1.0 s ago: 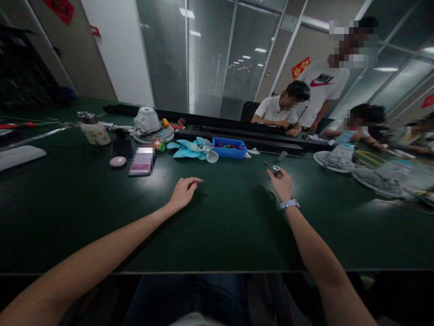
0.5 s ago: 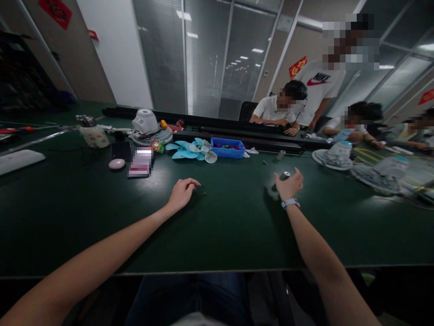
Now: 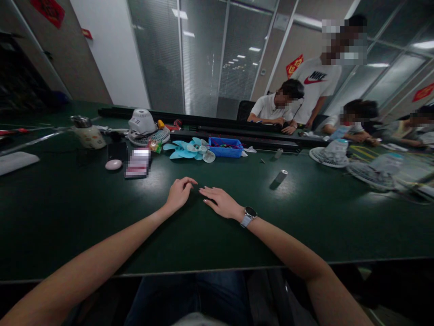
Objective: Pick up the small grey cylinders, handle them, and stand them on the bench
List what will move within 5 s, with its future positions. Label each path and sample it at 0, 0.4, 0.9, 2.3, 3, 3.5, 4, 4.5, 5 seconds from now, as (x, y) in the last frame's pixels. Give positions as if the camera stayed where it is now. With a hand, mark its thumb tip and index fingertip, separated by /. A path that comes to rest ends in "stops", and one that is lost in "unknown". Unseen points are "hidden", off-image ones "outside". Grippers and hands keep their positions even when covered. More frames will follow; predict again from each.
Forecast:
small grey metal cylinder: (279, 178) (279, 178) (279, 178) (287, 175) (211, 196) (212, 197) (212, 198) (260, 171) (288, 175)
left hand: (265, 178)/(273, 179) (265, 178)/(272, 178) (267, 179)/(273, 179) (268, 180)/(274, 179) (284, 188)/(284, 185) (284, 188)/(286, 187) (277, 186)/(278, 186) (270, 177)/(274, 175) (266, 180)/(273, 183)
right hand: (281, 197)/(274, 187) (312, 176)/(306, 173) (366, 164)/(364, 162) (353, 165)/(360, 162) (279, 202)/(280, 187) (280, 201)/(281, 187) (280, 201)/(281, 187) (328, 167)/(332, 160) (360, 166)/(377, 162)

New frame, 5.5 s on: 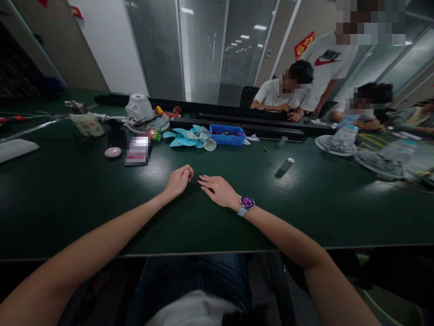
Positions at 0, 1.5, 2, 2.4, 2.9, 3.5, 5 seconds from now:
small grey metal cylinder: (285, 167) (285, 167) (285, 167) (286, 168) (205, 189) (203, 189) (280, 165)
left hand: (264, 165)/(268, 172) (266, 166)/(269, 173) (266, 167)/(270, 174) (266, 167)/(268, 174) (277, 168)/(281, 168) (282, 167)/(283, 165) (270, 163)/(271, 163)
right hand: (278, 184)/(271, 178) (374, 153)/(371, 147) (370, 153)/(371, 146) (361, 153)/(366, 154) (283, 185)/(281, 173) (283, 188)/(281, 175) (307, 165)/(307, 152)

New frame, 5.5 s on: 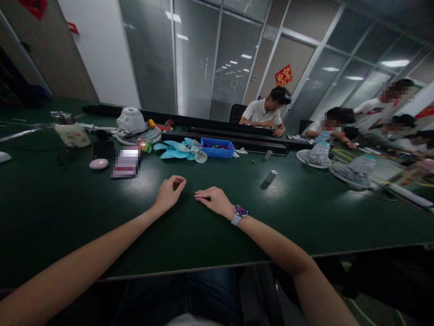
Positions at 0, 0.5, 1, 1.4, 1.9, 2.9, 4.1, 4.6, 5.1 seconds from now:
small grey metal cylinder: (271, 177) (271, 177) (271, 177) (271, 177) (274, 174) (199, 196) (194, 197) (225, 182) (272, 178)
left hand: (261, 176)/(261, 176) (262, 177)/(261, 176) (262, 178)/(262, 176) (263, 178)/(261, 176) (263, 178)/(262, 176) (277, 187)/(277, 185) (271, 182)/(271, 170) (262, 176)/(264, 174) (263, 177)/(266, 176)
right hand: (274, 195)/(268, 193) (341, 162)/(338, 158) (357, 165)/(355, 161) (355, 165)/(355, 163) (348, 169)/(356, 168) (272, 201)/(273, 187) (273, 198)/(274, 186) (305, 168)/(305, 172) (347, 168)/(353, 168)

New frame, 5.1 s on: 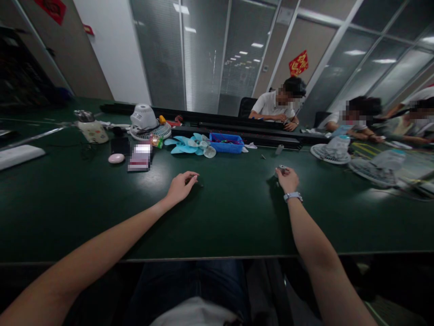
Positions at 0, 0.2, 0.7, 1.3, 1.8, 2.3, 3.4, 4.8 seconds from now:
small grey metal cylinder: (282, 171) (280, 175) (280, 175) (280, 175) (280, 175) (282, 173) (209, 195) (290, 173)
left hand: (273, 171)/(275, 169) (269, 169)/(272, 167) (266, 169)/(270, 169) (267, 170)/(271, 170) (267, 170)/(271, 170) (267, 170)/(272, 170) (284, 176)/(286, 176) (271, 169)/(274, 171)
right hand: (358, 163)/(364, 163) (352, 159)/(369, 153) (280, 189)/(273, 185) (368, 158)/(368, 151) (367, 159)/(367, 154) (357, 163)/(366, 158) (279, 197)/(284, 187) (364, 164)/(370, 164)

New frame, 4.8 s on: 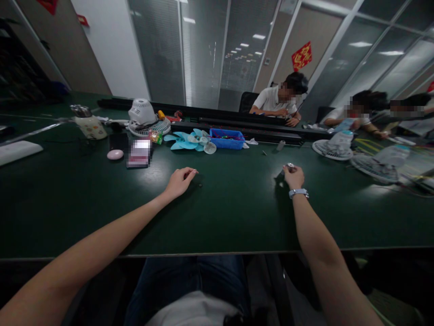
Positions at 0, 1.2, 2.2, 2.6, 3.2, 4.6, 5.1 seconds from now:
small grey metal cylinder: (290, 168) hidden hidden (288, 168) (208, 185) (257, 162) (294, 171)
left hand: (272, 165)/(274, 167) (270, 163)/(270, 165) (269, 164)/(270, 165) (269, 164)/(269, 165) (285, 177)/(287, 172) (273, 167)/(272, 164) (269, 162)/(265, 158)
right hand: (365, 160)/(372, 159) (357, 152)/(353, 145) (371, 157)/(372, 153) (357, 158)/(363, 158) (281, 188)/(281, 180) (336, 153)/(338, 154) (370, 160)/(383, 157)

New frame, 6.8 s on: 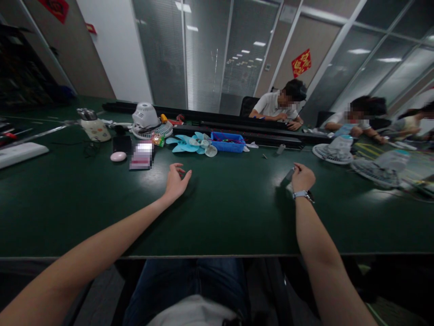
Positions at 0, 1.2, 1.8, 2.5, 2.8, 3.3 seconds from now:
small grey metal cylinder: (288, 177) (211, 187) (210, 188) (295, 174) stops
left hand: (266, 165)/(258, 159) (286, 180)/(288, 175) (278, 175)/(279, 174) (272, 168)/(274, 168) (270, 167)/(272, 168) (270, 167)/(270, 167)
right hand: (379, 162)/(376, 157) (284, 192)/(288, 167) (284, 194)/(285, 176) (369, 166)/(379, 163) (368, 163)/(389, 157) (279, 195)/(273, 181)

